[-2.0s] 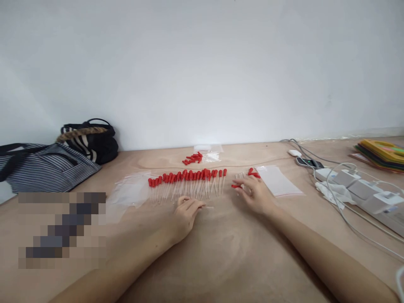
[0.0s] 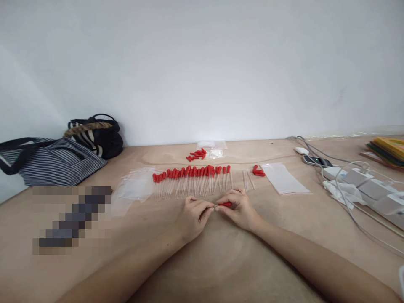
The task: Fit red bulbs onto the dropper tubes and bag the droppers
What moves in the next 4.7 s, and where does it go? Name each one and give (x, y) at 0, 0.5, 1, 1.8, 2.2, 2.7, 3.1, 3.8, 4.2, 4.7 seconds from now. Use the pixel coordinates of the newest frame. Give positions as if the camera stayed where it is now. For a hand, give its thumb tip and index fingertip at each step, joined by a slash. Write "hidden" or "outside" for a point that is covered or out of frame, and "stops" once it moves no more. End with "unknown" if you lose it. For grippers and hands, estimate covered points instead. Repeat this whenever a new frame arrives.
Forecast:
clear dropper tube: (213, 206) (218, 180) hidden hidden hidden hidden hidden hidden hidden hidden
red rubber bulb: (226, 205) (224, 172) hidden hidden hidden hidden hidden hidden hidden hidden
clear dropper tube: hidden hidden hidden hidden (206, 195) (208, 202) (208, 203) (209, 208) stops
red rubber bulb: hidden hidden (263, 174) (262, 171) (244, 174) (220, 201) (220, 202) (220, 207) (220, 208) (222, 204)
left hand: (211, 208)/(214, 211) (218, 182)/(218, 186) (226, 177)/(224, 174) (239, 179)/(236, 179) (199, 197)/(204, 198) (201, 204)/(206, 206) (201, 204)/(206, 206) (203, 208)/(208, 208) stops
right hand: (216, 209)/(216, 206) (257, 171)/(256, 174) (258, 174)/(258, 175) (259, 172)/(258, 171) (244, 179)/(240, 174) (218, 204)/(214, 203) (218, 205)/(214, 204) (216, 211)/(215, 209) (215, 212)/(213, 211) (215, 211)/(214, 205)

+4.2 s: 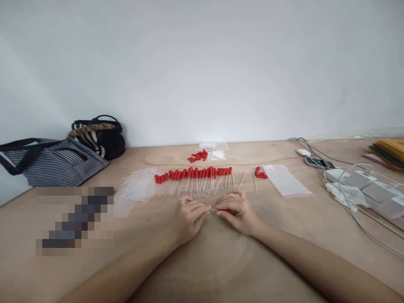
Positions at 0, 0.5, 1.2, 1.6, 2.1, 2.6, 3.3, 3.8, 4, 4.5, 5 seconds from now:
clear dropper tube: (212, 210) (214, 208) (219, 202) (237, 181) stops
red rubber bulb: (224, 210) (226, 206) (232, 191) (241, 167) (241, 171) stops
clear dropper tube: hidden hidden hidden hidden hidden hidden (222, 186) (210, 204) (211, 205) (212, 207) (216, 206)
red rubber bulb: hidden hidden hidden hidden hidden (262, 174) (255, 173) (223, 202) (223, 203) (225, 206) (229, 206)
left hand: (207, 211)/(211, 212) (208, 209)/(212, 210) (210, 212)/(214, 205) (208, 209)/(211, 208) (208, 206)/(210, 208) (237, 180)/(232, 179) (220, 186)/(219, 190) (202, 204)/(205, 208) (202, 205)/(205, 208) (205, 207)/(208, 209) (214, 207)/(215, 209)
right hand: (218, 214)/(215, 213) (218, 212)/(216, 206) (229, 190)/(225, 183) (238, 166)/(241, 166) (259, 172)/(260, 172) (264, 175)/(265, 177) (254, 176)/(252, 175) (220, 204)/(218, 204) (220, 206)/(219, 207) (219, 210)/(219, 210) (219, 210)/(217, 208)

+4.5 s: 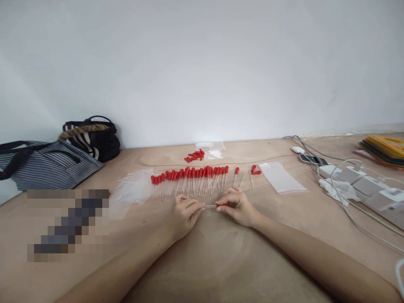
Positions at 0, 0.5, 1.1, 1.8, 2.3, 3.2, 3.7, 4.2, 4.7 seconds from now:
clear dropper tube: (210, 206) (213, 206) (213, 205) (213, 205) (228, 186) hidden hidden hidden hidden
red rubber bulb: (222, 205) (226, 204) (226, 204) (223, 203) (241, 176) hidden hidden hidden hidden
clear dropper tube: (241, 179) (241, 179) (241, 179) (241, 179) (241, 179) (241, 179) (241, 179) (241, 179) (232, 191)
red rubber bulb: hidden hidden hidden hidden hidden (257, 173) (259, 169) (245, 176) (242, 185)
left hand: (202, 207)/(206, 209) (211, 206)/(213, 208) (211, 206)/(213, 210) (212, 207)/(213, 207) (213, 228)/(219, 209) (214, 228)/(220, 209) (214, 228)/(220, 209) (214, 228)/(219, 209) (213, 225)/(217, 207)
right hand: (216, 209)/(216, 209) (217, 209)/(215, 207) (214, 211)/(214, 207) (221, 204)/(219, 203) (241, 175)/(239, 179) (257, 162)/(258, 164) (259, 173)/(257, 172) (245, 177)/(241, 178) (244, 181)/(241, 183)

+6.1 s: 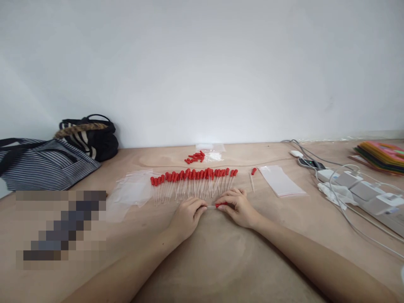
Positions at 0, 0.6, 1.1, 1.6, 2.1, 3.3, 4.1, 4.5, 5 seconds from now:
clear dropper tube: (252, 183) (252, 183) (252, 183) (252, 183) (252, 183) (252, 183) (252, 183) (248, 188) (232, 224)
red rubber bulb: (254, 171) (254, 171) (254, 171) (254, 171) (254, 171) (254, 171) (256, 171) (244, 177) (227, 203)
left hand: (205, 207)/(207, 211) (207, 209)/(209, 212) (208, 209)/(210, 213) (209, 210)/(212, 213) (209, 207)/(212, 211) (211, 219)/(215, 213) (212, 219)/(216, 213) (212, 219)/(216, 213) (218, 219)/(215, 215)
right hand: (218, 206)/(216, 206) (217, 211)/(215, 210) (214, 211)/(213, 211) (214, 212)/(212, 210) (213, 210)/(214, 205) (256, 170)/(250, 169) (250, 172)/(252, 176) (242, 178)/(248, 183) (225, 207)/(234, 214)

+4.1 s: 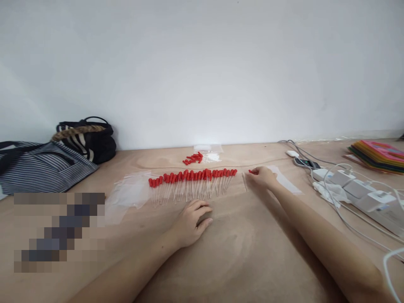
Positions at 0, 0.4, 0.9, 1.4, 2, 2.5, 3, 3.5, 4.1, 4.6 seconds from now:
clear dropper tube: (245, 183) (245, 188) (228, 224) (215, 208) (206, 209) (211, 209) stops
red rubber bulb: (254, 172) (242, 178) (224, 204) (224, 204) (224, 205) (220, 207) (222, 209) (222, 208) (222, 209) (220, 207)
left hand: (210, 220)/(214, 213) (210, 220)/(214, 213) (216, 219)/(213, 215) (212, 220)/(212, 216) (206, 212)/(205, 215) (206, 210)/(207, 213) stops
right hand: (247, 172)/(250, 176) (240, 178)/(246, 183) (223, 207)/(232, 215) unknown

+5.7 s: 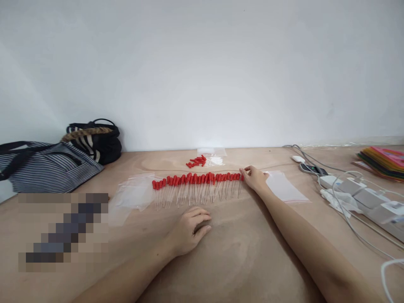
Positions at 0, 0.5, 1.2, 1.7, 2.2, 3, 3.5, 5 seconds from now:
clear zip bag: (285, 187) (279, 181) (280, 183) (199, 231) (210, 235) (198, 234) (198, 232) (200, 230)
left hand: (208, 227)/(214, 222) (200, 230)/(207, 219) (200, 230)/(207, 219) (193, 220)/(199, 210) (215, 252)/(216, 215) (214, 255)/(213, 216) (211, 252)/(209, 210) (210, 252)/(210, 211)
right hand: (242, 170)/(244, 174) (269, 186)/(270, 191) (271, 181)/(268, 185) (206, 245)/(203, 241) (232, 225)/(234, 226) (225, 254)/(219, 244) (225, 268)/(206, 236) (245, 190)/(244, 191)

